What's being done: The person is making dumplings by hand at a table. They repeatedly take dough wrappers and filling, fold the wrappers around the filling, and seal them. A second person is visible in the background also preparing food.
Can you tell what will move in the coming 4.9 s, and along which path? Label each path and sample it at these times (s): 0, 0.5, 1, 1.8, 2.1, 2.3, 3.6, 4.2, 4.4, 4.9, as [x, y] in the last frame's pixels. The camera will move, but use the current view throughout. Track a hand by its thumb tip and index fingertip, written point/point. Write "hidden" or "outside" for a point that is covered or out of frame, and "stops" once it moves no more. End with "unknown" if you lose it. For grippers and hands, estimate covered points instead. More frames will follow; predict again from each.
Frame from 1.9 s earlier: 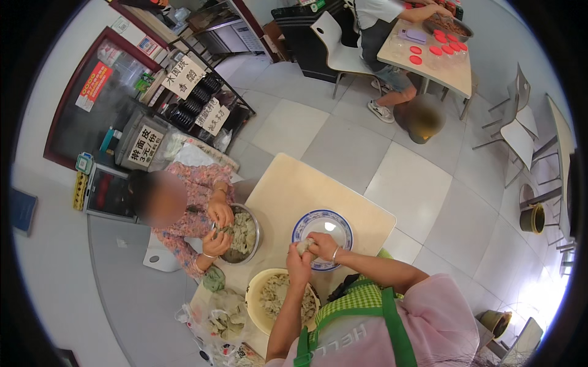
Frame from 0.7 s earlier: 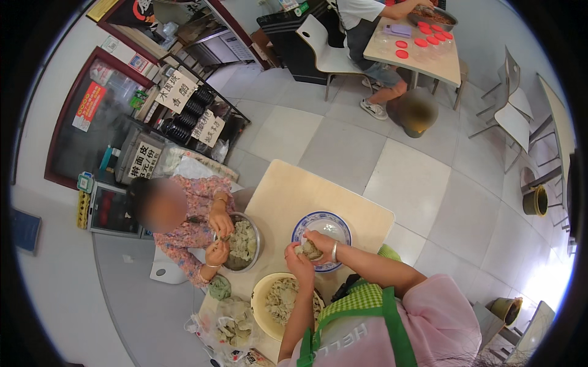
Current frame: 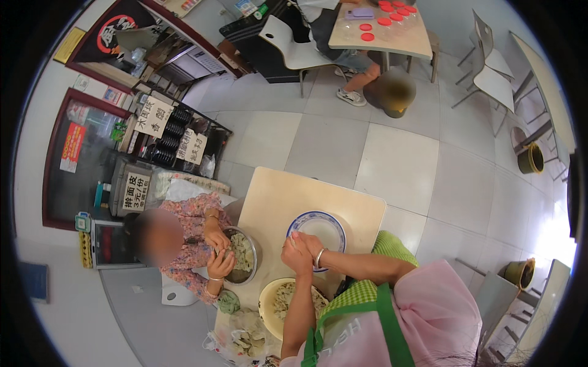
pale spongy gluten lump: hidden hidden [302, 250] [298, 245] hidden hidden [305, 251] [306, 252] [303, 249] [290, 303]
left hand: [295, 233]/[296, 239] [299, 231]/[301, 239] [283, 240]/[292, 239] [286, 241]/[288, 243] [306, 243]/[300, 239] [303, 243]/[300, 243] [286, 235]/[297, 244] [287, 238]/[299, 243] [285, 245]/[295, 244] [281, 308]/[279, 306]
right hand: [294, 236]/[294, 242] [300, 235]/[294, 241] [302, 232]/[303, 243] [298, 233]/[296, 237] [295, 233]/[291, 245] [295, 236]/[291, 246] [300, 241]/[299, 248] [302, 238]/[308, 247] [302, 235]/[306, 239] [280, 296]/[281, 290]

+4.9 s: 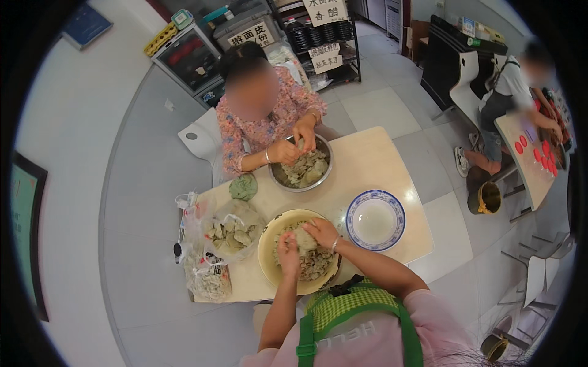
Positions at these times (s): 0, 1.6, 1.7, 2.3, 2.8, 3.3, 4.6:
pale spongy gluten lump: [304, 239] [313, 251] [313, 251] [307, 249] [310, 255] [307, 248] [312, 250]
left hand: [294, 236]/[291, 233] [307, 246]/[312, 248] [307, 246]/[312, 248] [300, 246]/[308, 248] [300, 245]/[305, 257] [298, 246]/[302, 245] [306, 254]/[309, 256]
right hand: [306, 227]/[308, 223] [327, 231]/[332, 233] [326, 233]/[330, 232] [304, 253]/[309, 246] [311, 238]/[319, 240] [305, 250]/[307, 242] [318, 235]/[321, 232]

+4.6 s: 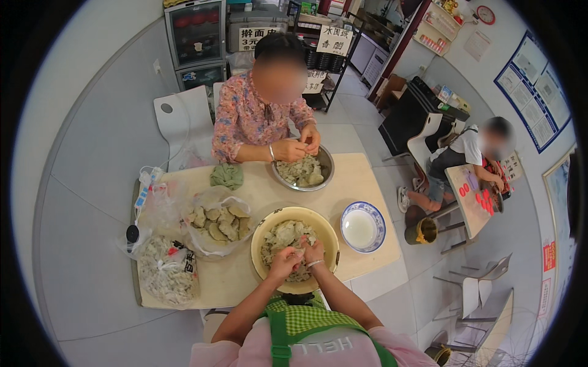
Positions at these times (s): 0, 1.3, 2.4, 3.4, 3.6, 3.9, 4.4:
pale spongy gluten lump: [300, 252] [299, 247] [295, 257] [294, 253] [292, 253] [299, 253] [284, 259]
left hand: [301, 254]/[301, 256] [287, 248]/[285, 249] [291, 249]/[291, 256] [290, 251]/[289, 252] [294, 253]/[292, 249] [295, 254]/[292, 252] [282, 247]/[283, 254]
right hand: [303, 239]/[305, 236] [297, 249]/[296, 245] [293, 258]/[293, 249] [298, 251]/[296, 247] [296, 255]/[295, 250] [298, 253]/[301, 250] [310, 242]/[307, 248]

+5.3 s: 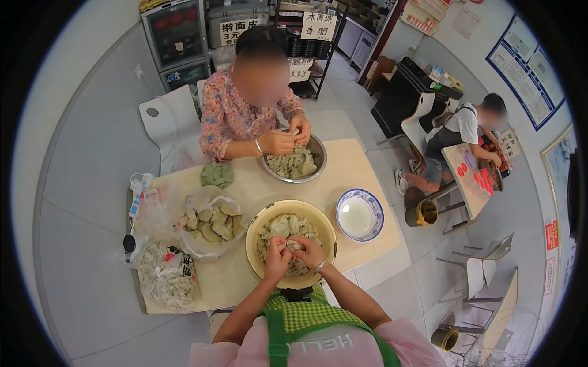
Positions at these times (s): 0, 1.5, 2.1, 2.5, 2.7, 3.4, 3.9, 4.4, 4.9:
pale torn gluten piece: hidden hidden [286, 244] [290, 248] [294, 249] [299, 251] [287, 247] stops
left hand: [287, 249]/[283, 243] [297, 274]/[295, 266] [288, 246]/[283, 240] [288, 247]/[286, 251] [284, 246]/[282, 248] [285, 244]/[284, 245] [285, 244]/[286, 241] [284, 246]/[282, 246] [287, 245]/[281, 244]
right hand: [294, 247]/[290, 239] [301, 244]/[299, 235] [290, 249]/[291, 240] [291, 242]/[295, 244] [297, 236]/[299, 241] [297, 243]/[298, 244] [291, 257]/[297, 259] [288, 251]/[290, 242] [294, 247]/[290, 238]

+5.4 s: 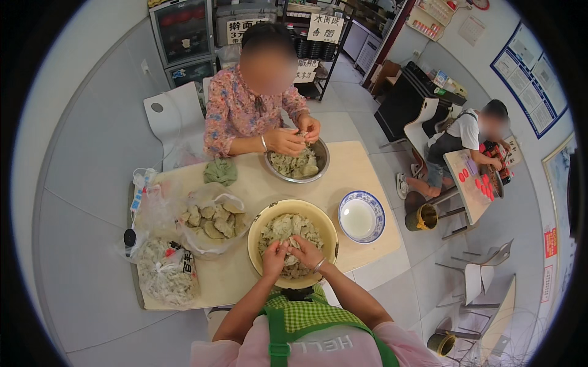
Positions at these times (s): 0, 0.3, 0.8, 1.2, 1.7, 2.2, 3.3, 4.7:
right hand: [291, 248]/[291, 241] [298, 242]/[300, 236] [295, 244]/[295, 237] [294, 241]/[298, 239] [292, 246]/[296, 237] [297, 243]/[298, 237] [303, 242]/[302, 236] [298, 239]/[296, 238]

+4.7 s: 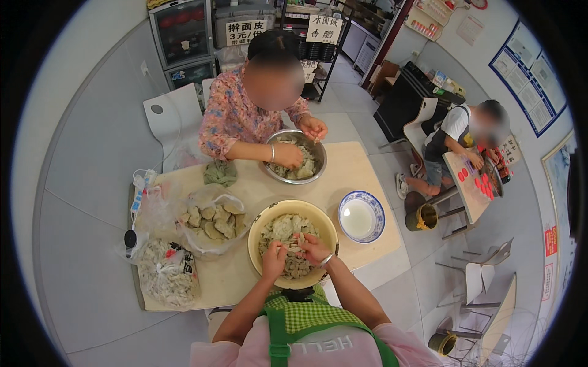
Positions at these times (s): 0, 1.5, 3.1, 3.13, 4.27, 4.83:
left hand: [286, 248]/[284, 246] [288, 249]/[286, 250] [278, 233]/[275, 231] [278, 233]/[274, 230] [296, 247]/[296, 244] [289, 245]/[290, 253]
right hand: [298, 240]/[295, 238] [300, 242]/[297, 236] [303, 241]/[305, 241] [303, 243]/[304, 241] [297, 252]/[299, 233] [298, 245]/[296, 234]

